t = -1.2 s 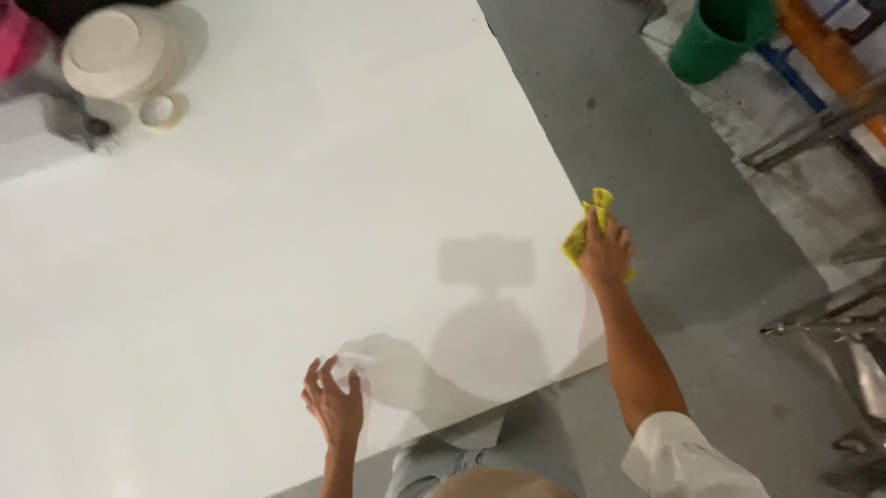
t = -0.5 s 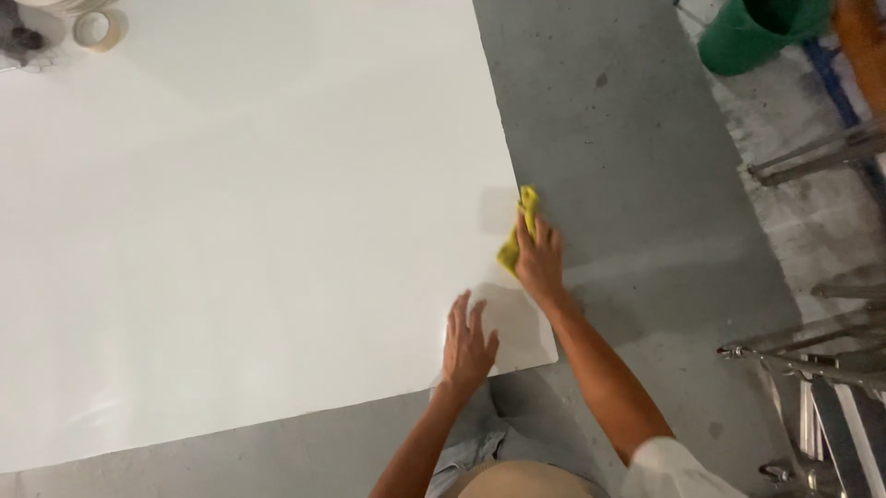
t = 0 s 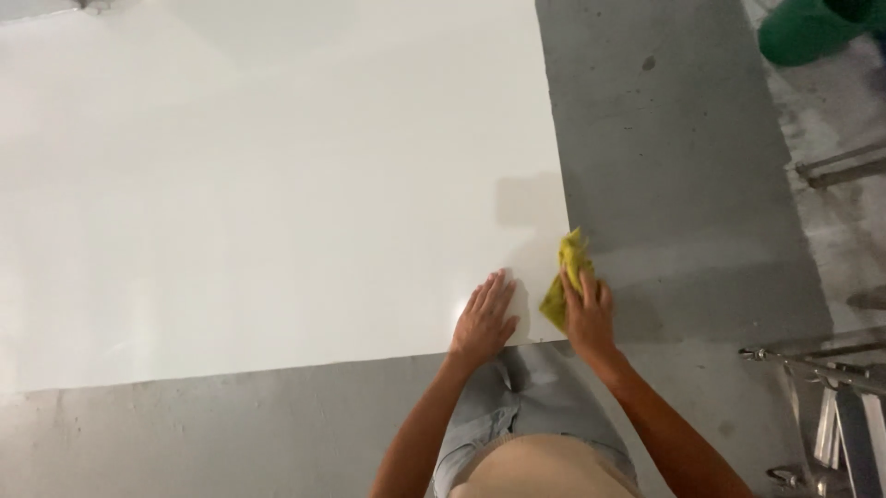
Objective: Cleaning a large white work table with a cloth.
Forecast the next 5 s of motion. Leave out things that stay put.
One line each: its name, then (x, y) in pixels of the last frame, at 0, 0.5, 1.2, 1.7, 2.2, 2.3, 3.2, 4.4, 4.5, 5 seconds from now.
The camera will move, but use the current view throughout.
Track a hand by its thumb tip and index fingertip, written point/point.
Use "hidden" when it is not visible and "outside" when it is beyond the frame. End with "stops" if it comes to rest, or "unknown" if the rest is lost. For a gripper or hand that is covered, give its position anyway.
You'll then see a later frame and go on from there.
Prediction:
yellow cleaning cloth: (569, 279) (495, 181) (560, 291) (529, 19) (463, 145) (494, 240) outside (295, 196) (253, 172) (346, 143)
left hand: (516, 316)/(510, 279) (500, 347)/(493, 310) (532, 313)/(517, 304) (574, 354)/(558, 340) (543, 358)/(516, 356) (538, 350)/(513, 357) (515, 253)/(502, 272) (524, 231)/(505, 245) stops
right hand: (566, 296)/(562, 267) (507, 196)/(482, 184) (572, 304)/(547, 306) (532, 25)/(511, 2) (474, 154)/(451, 152) (496, 244)/(474, 251) outside (316, 197)/(284, 202) (272, 172)/(237, 176) (363, 137)/(336, 148)

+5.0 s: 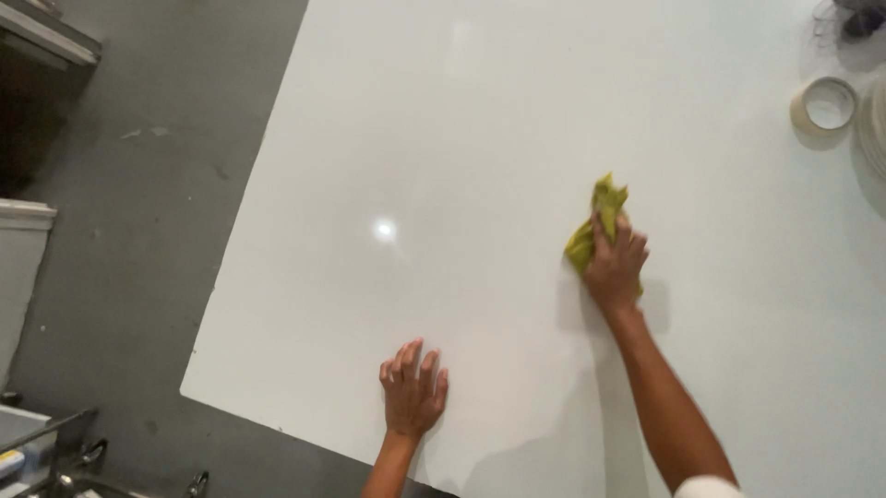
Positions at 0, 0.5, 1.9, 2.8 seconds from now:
yellow cleaning cloth: (598, 225) (608, 207) (585, 87) (670, 432)
left hand: (444, 373)/(434, 352) (442, 374)/(432, 353) (442, 414)/(433, 395) (428, 371)/(419, 349)
right hand: (598, 245)/(596, 215) (603, 229)/(604, 192) (577, 105)/(581, 68) (690, 435)/(704, 423)

